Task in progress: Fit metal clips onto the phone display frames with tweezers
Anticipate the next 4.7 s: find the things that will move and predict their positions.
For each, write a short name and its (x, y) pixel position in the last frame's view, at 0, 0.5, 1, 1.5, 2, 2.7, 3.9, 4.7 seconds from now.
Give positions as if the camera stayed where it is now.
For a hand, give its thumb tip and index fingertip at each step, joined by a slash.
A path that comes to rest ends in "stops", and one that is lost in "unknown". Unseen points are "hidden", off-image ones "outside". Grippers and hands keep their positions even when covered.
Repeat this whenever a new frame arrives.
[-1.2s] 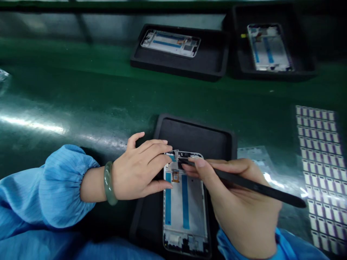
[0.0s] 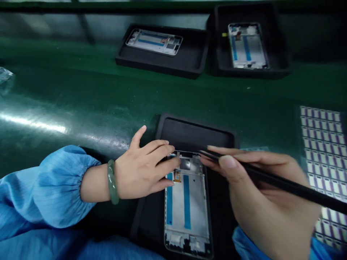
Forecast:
black tweezers: (274, 181) (242, 170) (243, 171) (242, 175) (243, 173) (240, 172) (235, 158) (239, 162)
right hand: (213, 157)/(229, 159) (192, 155)/(203, 156) (192, 155)/(202, 155) (191, 157)/(202, 155) (190, 156)/(201, 154) (189, 155)/(199, 154) (188, 148)/(195, 147) (189, 151)/(196, 147)

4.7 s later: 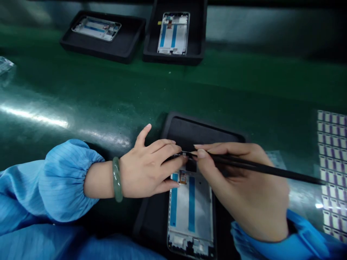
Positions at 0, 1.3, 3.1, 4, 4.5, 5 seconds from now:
black tweezers: (254, 167) (248, 160) hidden outside outside hidden
black tray with phone display frame: (175, 31) (175, 31) (171, 125) (190, 197) stops
small metal clip: hidden hidden hidden (289, 205) (336, 234) (276, 222)
left hand: (182, 181)/(186, 159) (183, 181)/(185, 159) (163, 171)/(158, 171) outside/(280, 226) outside/(300, 227) (264, 216)/(265, 225)
right hand: (198, 152)/(205, 148) (195, 149)/(200, 145) outside (334, 213)/(338, 213) outside (330, 250)/outside

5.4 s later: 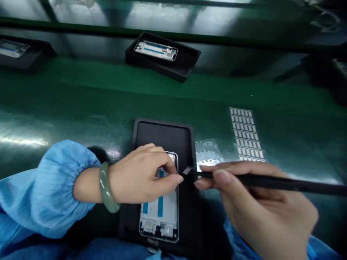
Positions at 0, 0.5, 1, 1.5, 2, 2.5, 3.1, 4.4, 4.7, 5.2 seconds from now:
black tweezers: (271, 183) (200, 150) (196, 151) (197, 152) (204, 149) (194, 151) stops
small metal clip: (187, 171) (158, 155) (156, 156) (156, 154) hidden hidden hidden hidden hidden hidden
left hand: (177, 176)/(171, 175) (149, 174)/(149, 159) (150, 174)/(149, 159) (148, 170)/(157, 159) (149, 169)/(157, 157) stops
right hand: (210, 165)/(218, 169) (172, 147)/(180, 149) (166, 147)/(173, 152) (166, 148)/(172, 152) (175, 144)/(185, 141) (163, 147)/(169, 145) (163, 148)/(168, 145) (164, 148)/(169, 145) (164, 148)/(169, 145) (163, 151)/(167, 145)

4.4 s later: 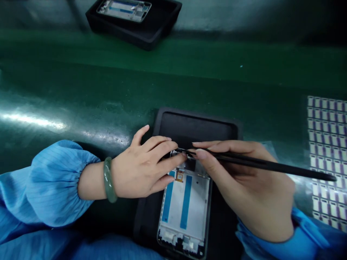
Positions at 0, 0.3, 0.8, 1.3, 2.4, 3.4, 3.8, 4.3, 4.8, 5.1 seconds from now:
black tweezers: (259, 164) (257, 164) (257, 165) (261, 167) (284, 163) (256, 162) (245, 163) (249, 157) (268, 153) (246, 156)
right hand: (198, 151)/(208, 148) (198, 151)/(207, 148) (195, 154)/(204, 147) (198, 154)/(206, 150) (213, 149)/(225, 147) (193, 153)/(201, 147) (189, 151)/(193, 146) (193, 149)/(196, 145) (198, 147)/(207, 142) (192, 149)/(197, 144)

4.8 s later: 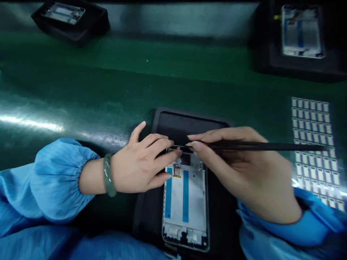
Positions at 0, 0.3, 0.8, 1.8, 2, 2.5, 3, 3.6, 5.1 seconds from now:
black tweezers: (255, 147) (236, 150) (241, 150) (238, 157) (235, 150) (247, 153) (247, 154) (251, 157) (250, 156)
right hand: (193, 143)/(201, 138) (188, 145)/(192, 140) (189, 148)/(195, 143) (185, 150)/(189, 145) (186, 148)/(191, 140) (189, 149)/(195, 142) (188, 149)/(195, 144) (188, 150)/(194, 146) (192, 150)/(200, 147)

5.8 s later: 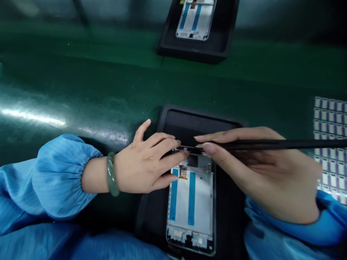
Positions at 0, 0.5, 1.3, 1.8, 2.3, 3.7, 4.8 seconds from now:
black tweezers: (268, 145) (245, 147) (278, 127) hidden hidden outside hidden
black tray with phone display frame: (192, 185) (192, 185) (189, 192) hidden hidden (282, 14) (282, 14)
black tray with phone display frame: (196, 25) (196, 25) (196, 25) (196, 25) (163, 4) (179, 185) (179, 185)
left hand: (178, 174)/(187, 154) (178, 172)/(186, 153) (175, 169)/(180, 152) (161, 103)/(164, 72) (144, 50)/(146, 43) (220, 80)/(209, 69) (217, 204)/(225, 174)
right hand: (201, 145)/(209, 137) (195, 145)/(199, 138) (257, 125)/(253, 121) unknown

